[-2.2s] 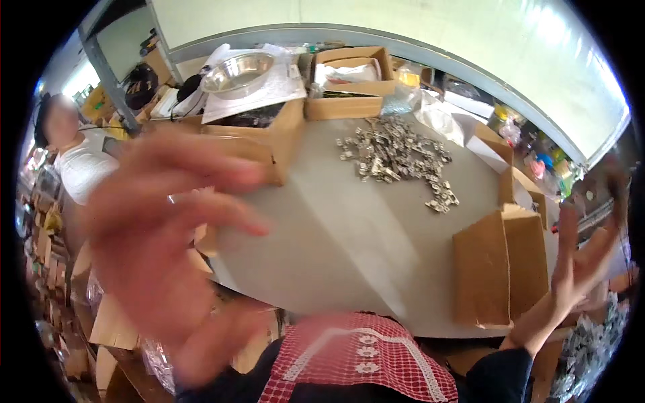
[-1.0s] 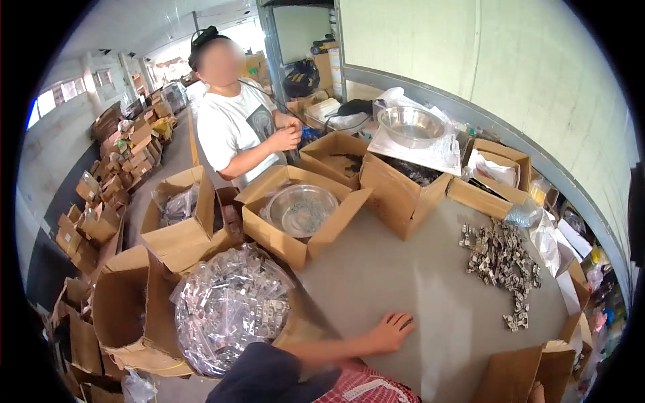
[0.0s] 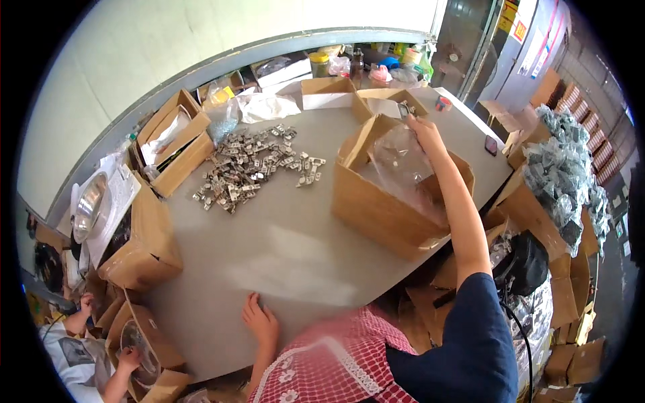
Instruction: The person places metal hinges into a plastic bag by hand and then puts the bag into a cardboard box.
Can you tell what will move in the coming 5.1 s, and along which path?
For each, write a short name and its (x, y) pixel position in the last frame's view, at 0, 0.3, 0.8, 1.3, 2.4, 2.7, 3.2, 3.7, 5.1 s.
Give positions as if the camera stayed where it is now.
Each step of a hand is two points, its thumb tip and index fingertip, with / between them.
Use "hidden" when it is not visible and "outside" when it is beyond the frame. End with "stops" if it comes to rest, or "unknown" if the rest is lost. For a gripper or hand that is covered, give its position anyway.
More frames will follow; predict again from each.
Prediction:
clear plastic zip bag: (403, 161) (344, 192) (261, 285) (260, 298) (263, 292) (260, 305) (268, 310) (265, 291) (214, 256)
left hand: (267, 311)/(257, 297) (291, 290)/(279, 274) (272, 296)/(255, 269) (259, 291)/(255, 282) (286, 290)/(286, 296) (298, 299)/(292, 308) (289, 298)/(295, 301) (270, 295)/(263, 296) (222, 283)/(217, 278)
right hand: (408, 119)/(408, 131) (333, 186)/(342, 181) (289, 247)/(278, 228) (281, 293)/(263, 289) (295, 291)/(301, 292) (299, 307)/(295, 307) (295, 303)/(297, 306) (299, 276)/(284, 260) (304, 189)/(305, 171)

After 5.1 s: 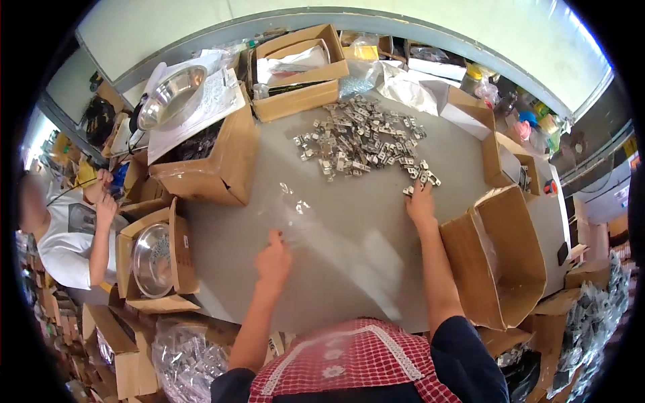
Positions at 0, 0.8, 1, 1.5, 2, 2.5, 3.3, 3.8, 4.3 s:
clear plastic zip bag: (289, 213) (320, 260) (315, 259) (326, 258) (337, 250) (340, 239) stops
metal cabinet hinge: (414, 188) (363, 272) (361, 287) (361, 292) (364, 259) (344, 234) (344, 239) stops
metal cabinet hinge: (428, 177) (428, 177) (428, 177) (428, 177) (428, 177) (436, 185) (363, 277) (369, 296) (372, 276)
left hand: (283, 242)/(280, 234) (310, 269)/(302, 258) (304, 268)/(296, 257) (326, 273)/(321, 261) (359, 284)/(362, 263) (339, 280)/(331, 260) (333, 281)/(322, 265) (329, 279)/(322, 267) (347, 279)/(339, 277)
right hand: (407, 196)/(417, 180) (375, 266)/(371, 251) (375, 282)/(375, 276) (371, 280)/(374, 285) (371, 262)/(369, 265) (414, 196)/(419, 191) (380, 274)/(371, 252) (374, 288)/(374, 287) (386, 273)/(383, 277)

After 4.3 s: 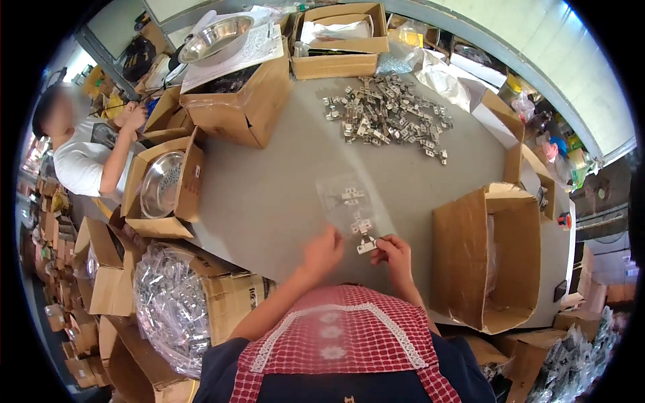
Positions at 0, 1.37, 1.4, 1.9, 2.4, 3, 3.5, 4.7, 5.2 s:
clear plastic zip bag: (344, 204) (345, 211) (345, 212) (349, 209) (348, 206) (335, 188) (338, 186) (336, 188) (343, 206)
metal cabinet hinge: (363, 235) (383, 253) (379, 257) (363, 221) (357, 203) hidden hidden hidden hidden
metal cabinet hinge: hidden hidden hidden hidden hidden (436, 151) (381, 209) (349, 233) (349, 217)
left hand: (340, 241)/(334, 236) (334, 242)/(326, 239) (335, 242)/(327, 239) (347, 249)/(344, 243) (342, 250)/(339, 242) (324, 219)/(319, 216) (326, 220)/(321, 217) (329, 228)/(324, 224) (343, 248)/(339, 242)
right hand: (379, 242)/(376, 246) (387, 269)/(395, 272) (385, 272)/(394, 275) (360, 244)/(367, 245) (347, 246)/(339, 228) (414, 154)/(420, 141) (382, 205)/(381, 202) (366, 236)/(365, 245) (357, 236)/(355, 242)

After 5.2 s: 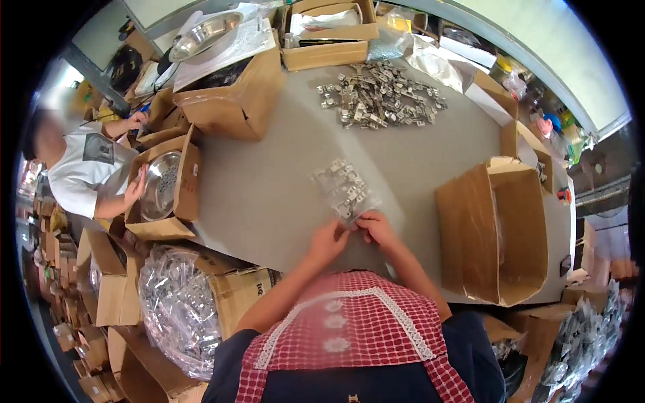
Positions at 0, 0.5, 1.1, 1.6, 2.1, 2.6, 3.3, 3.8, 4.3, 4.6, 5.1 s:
clear plastic zip bag: (345, 191) (347, 192) (351, 186) (348, 204) (347, 211) (342, 219) (341, 250) (186, 249) (125, 363) hidden hidden
left hand: (347, 233)/(343, 228) (346, 221)/(351, 227) (354, 219)/(356, 221) (348, 234)/(350, 241) (343, 244)/(344, 244) (336, 250)/(335, 254) (323, 255)/(348, 261) (192, 265)/(185, 252) (130, 368)/(124, 358) (155, 326)/(151, 320) (218, 284)/(217, 274)
right hand: (361, 221)/(359, 227) (363, 242)/(357, 243) (363, 229)/(355, 228) (355, 238)/(351, 239) (354, 249)/(350, 244) (368, 236)/(368, 240) (373, 258)/(369, 258) (438, 186)/(431, 185) (145, 204)/(148, 202) (162, 212)/(166, 210) (422, 175)/(424, 178)

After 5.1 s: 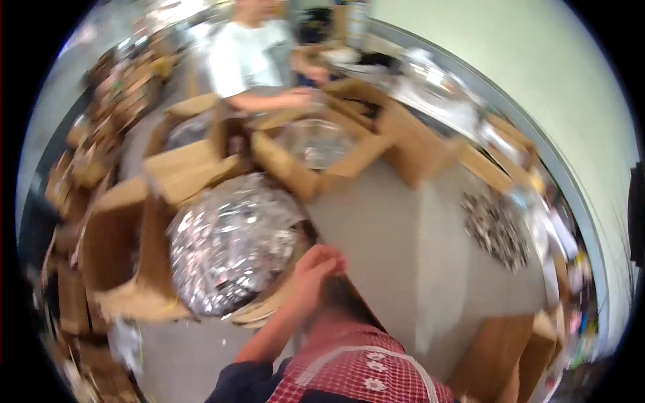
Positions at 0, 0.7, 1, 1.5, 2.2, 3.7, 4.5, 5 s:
clear plastic zip bag: hidden (506, 307) (466, 293) (441, 288) (414, 280) (412, 284) (423, 246) (418, 246)
left hand: (333, 259)/(336, 252) (423, 277)/(428, 265) (450, 286)/(455, 274) (412, 276)/(430, 268) (431, 287)/(431, 282) (424, 298)/(419, 298) (412, 251)/(406, 250) (398, 255)/(398, 252)
right hand: (493, 300)/(491, 303) (518, 305)/(511, 292) (486, 291)/(479, 277) (450, 306)/(455, 297) (436, 302)/(440, 295) (434, 306)/(434, 309) (456, 265)/(462, 257) (462, 264)/(470, 252)

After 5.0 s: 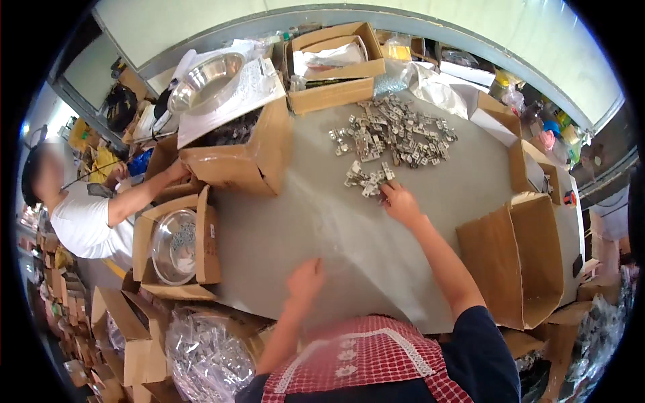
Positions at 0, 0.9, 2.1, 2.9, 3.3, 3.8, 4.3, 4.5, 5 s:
clear plastic zip bag: (328, 237) (336, 248) (336, 237) (341, 230) (338, 230) (338, 229) (335, 232) (332, 234) (335, 238)
metal cabinet hinge: (380, 186) (359, 269) (349, 239) (333, 221) (331, 221) (331, 220) (333, 225) stops
metal cabinet hinge: hidden (396, 197) (396, 197) (395, 194) (387, 217) (390, 268) (395, 270) (374, 290) (353, 268)
small bunch of metal hinges: (363, 178) (361, 192) stops
left hand: (319, 263)/(317, 259) (340, 270)/(332, 267) (344, 279)/(339, 272) (340, 267)/(332, 266) (364, 254)/(348, 247) (363, 262)/(350, 254) (345, 271)/(338, 260) (335, 273)/(327, 267) (348, 278)/(343, 271)
right hand: (387, 202)/(384, 186) (365, 279)/(372, 273) (349, 272)/(353, 265) (403, 193)/(408, 181) (394, 223)/(401, 221) (406, 262)/(404, 260) (407, 270)/(410, 271) (391, 284)/(393, 286) (366, 267)/(364, 270)

